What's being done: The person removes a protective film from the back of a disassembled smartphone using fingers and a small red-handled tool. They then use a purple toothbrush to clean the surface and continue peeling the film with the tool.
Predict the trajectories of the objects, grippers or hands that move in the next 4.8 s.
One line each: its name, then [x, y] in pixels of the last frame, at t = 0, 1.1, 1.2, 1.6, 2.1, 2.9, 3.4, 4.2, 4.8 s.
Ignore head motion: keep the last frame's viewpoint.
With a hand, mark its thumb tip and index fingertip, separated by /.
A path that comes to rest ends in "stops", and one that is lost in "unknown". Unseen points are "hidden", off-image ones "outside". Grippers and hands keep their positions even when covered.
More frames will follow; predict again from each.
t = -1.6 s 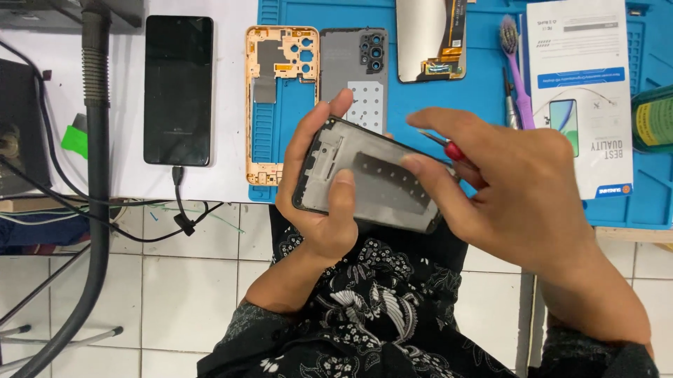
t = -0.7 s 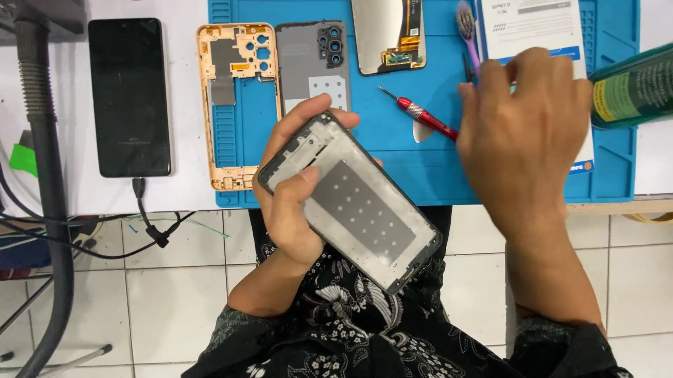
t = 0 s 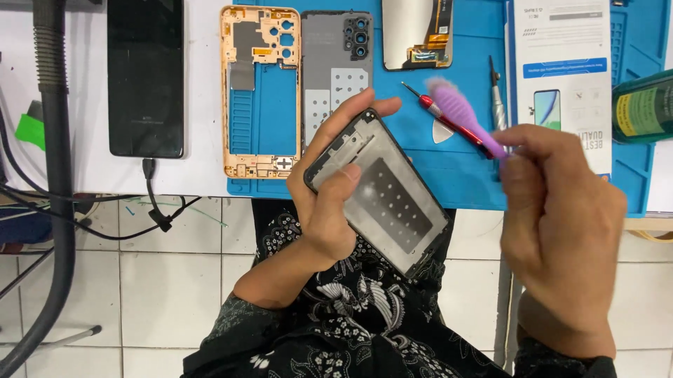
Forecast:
gray phone chassis with black rim: [376, 193] [369, 159] [371, 158] [370, 168] [378, 178] [363, 178] [344, 179] [356, 193] [387, 235]
purple toothbrush: [492, 144] [551, 80] [550, 70] [551, 71] [446, 169] [470, 176] [436, 182] [448, 168] [494, 187]
left hand: [353, 167]/[368, 97] [332, 159]/[310, 71] [332, 159]/[310, 71] [331, 171]/[309, 80] [341, 173]/[335, 87] [316, 187]/[286, 99] [291, 190]/[245, 96] [314, 192]/[302, 103] [357, 186]/[411, 110]
right hand: [518, 156]/[509, 139] [548, 95]/[526, 75] [546, 86]/[520, 73] [509, 83]/[510, 35] [459, 180]/[453, 145] [507, 195]/[473, 166] [477, 195]/[439, 165] [491, 192]/[454, 154] [434, 212]/[425, 182]

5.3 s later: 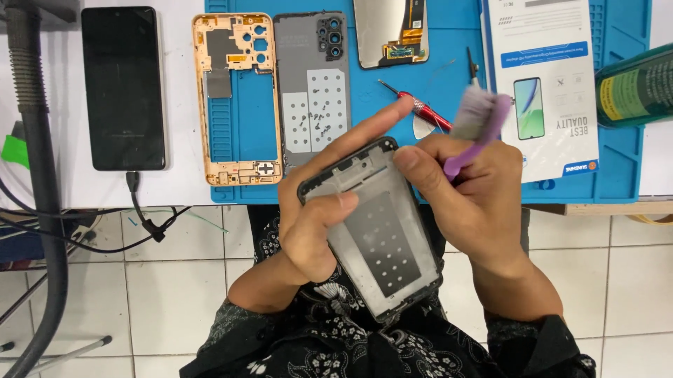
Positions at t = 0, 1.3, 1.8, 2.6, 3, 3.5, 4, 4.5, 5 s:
gray phone chassis with black rim: [372, 229] [345, 192] [328, 162] [339, 165] [344, 167] [343, 169] stops
red-handled precision screwdriver: [428, 113] [428, 113] [406, 99] hidden hidden hidden hidden hidden hidden
purple toothbrush: [465, 161] [514, 77] [517, 84] stops
left hand: [352, 193]/[396, 112] [304, 161]/[328, 82] [294, 155]/[272, 92] [301, 161]/[276, 99] [305, 164]/[277, 103] [306, 166]/[273, 104] [306, 166]/[274, 104] [309, 170]/[277, 109] [307, 171]/[277, 114]
right hand: [402, 147]/[415, 192] [513, 109]/[522, 54] [404, 99]/[414, 90] [552, 47]/[522, 20] [449, 147]/[426, 115] [417, 181]/[390, 147] [427, 184]/[389, 143] [400, 195]/[370, 145] [399, 192]/[368, 146]

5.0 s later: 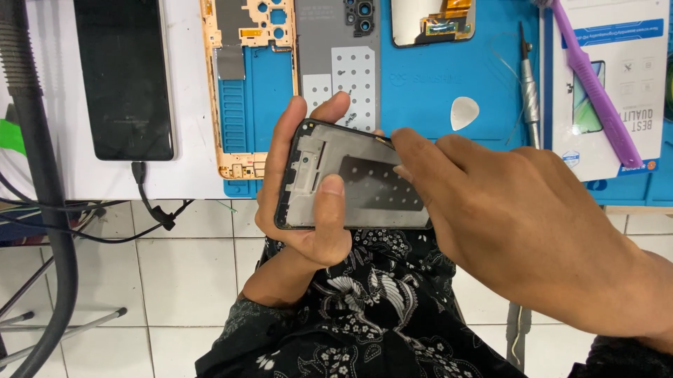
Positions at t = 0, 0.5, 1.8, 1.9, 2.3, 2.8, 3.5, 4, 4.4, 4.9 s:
gray phone chassis with black rim: [365, 180] [365, 181] [359, 185] [359, 185] [359, 186] [359, 186] [354, 189] [355, 193] [379, 221] [379, 210]
red-handled precision screwdriver: hidden hidden hidden hidden hidden hidden hidden [414, 138] [445, 183] [434, 167]
left hand: [329, 178]/[293, 108] [331, 179]/[298, 106] [325, 179]/[291, 108] [325, 179]/[293, 106] [324, 184]/[291, 109] [327, 179]/[296, 106] [328, 175]/[296, 106] [328, 170]/[304, 90] [364, 169]/[387, 114] [375, 174]/[416, 110]
right hand: [427, 196]/[394, 143] [403, 178]/[404, 162] [374, 170]/[408, 180] [391, 170]/[413, 174] [354, 163]/[416, 183] [366, 162]/[420, 174] [348, 147]/[406, 160] [399, 153]/[396, 119] [437, 200]/[427, 138] [428, 183]/[418, 130]

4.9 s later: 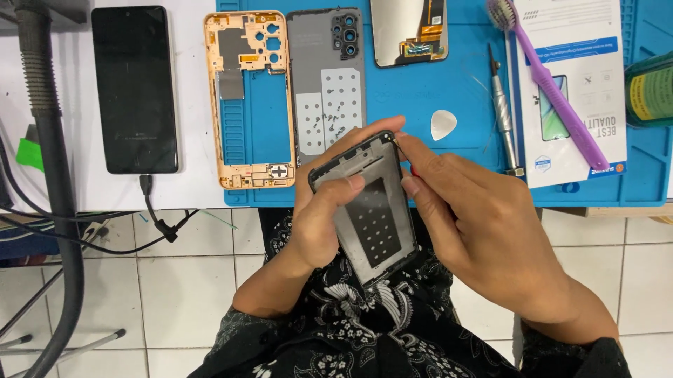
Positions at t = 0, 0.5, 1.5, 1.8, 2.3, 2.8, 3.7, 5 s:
gray phone chassis with black rim: [367, 210] [372, 210] [372, 218] [371, 218] [368, 223] [366, 229] [366, 230] [370, 203]
red-handled precision screwdriver: [415, 171] [416, 174] hidden hidden hidden hidden hidden [404, 178]
left hand: [361, 176]/[398, 122] [369, 184]/[399, 129] [373, 201]/[413, 143] [369, 206]/[408, 143] [369, 205]/[413, 143] [367, 202]/[412, 151] [368, 196]/[419, 147] [367, 189]/[392, 120]
right hand: [412, 186]/[400, 139] [414, 191]/[400, 142] [425, 196]/[405, 141] [420, 193]/[401, 141] [428, 196]/[406, 149] [426, 191]/[406, 157] [430, 187]/[414, 160] [406, 182]/[396, 147]

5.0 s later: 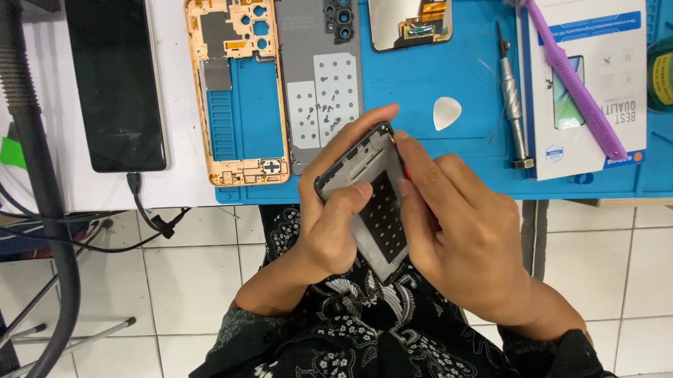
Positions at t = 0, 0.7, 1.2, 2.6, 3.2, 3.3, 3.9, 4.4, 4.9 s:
gray phone chassis with black rim: [370, 203] [361, 193] [358, 194] [369, 209] [366, 213] [367, 213] [365, 217] [365, 227] [364, 227]
left hand: [366, 188]/[394, 110] [363, 195]/[380, 120] [361, 198]/[377, 122] [360, 200]/[383, 122] [358, 200]/[387, 126] [356, 202]/[390, 128] [352, 203]/[389, 127] [354, 204]/[402, 133] [351, 205]/[400, 132]
right hand: [410, 178]/[398, 140] [396, 193]/[391, 139] [393, 192]/[388, 138] [404, 166]/[390, 132] [419, 166]/[390, 131] [422, 165]/[392, 132] [410, 174]/[389, 135] [419, 171]/[399, 143] [409, 176]/[397, 141]

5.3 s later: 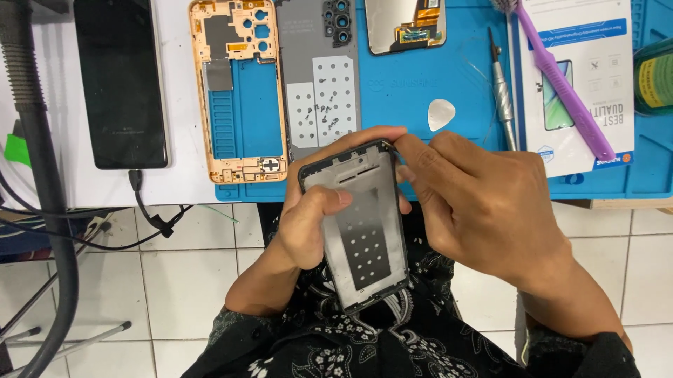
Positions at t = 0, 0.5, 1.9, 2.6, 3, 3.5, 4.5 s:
gray phone chassis with black rim: [357, 225] [357, 228] [354, 228] [354, 230] [353, 227] [352, 231] [348, 237]
red-handled precision screwdriver: hidden hidden hidden hidden hidden [423, 147] [542, 120]
left hand: [351, 198]/[398, 133] [350, 197]/[402, 129] [348, 194]/[405, 126] [347, 194]/[403, 127] [348, 191]/[403, 126] [344, 190]/[402, 120] [343, 192]/[389, 95]
right hand: [427, 163]/[401, 149] [432, 174]/[401, 147] [452, 165]/[404, 144] [443, 161]/[407, 143] [424, 154]/[405, 136] [445, 162]/[422, 144] [428, 137]/[424, 144]

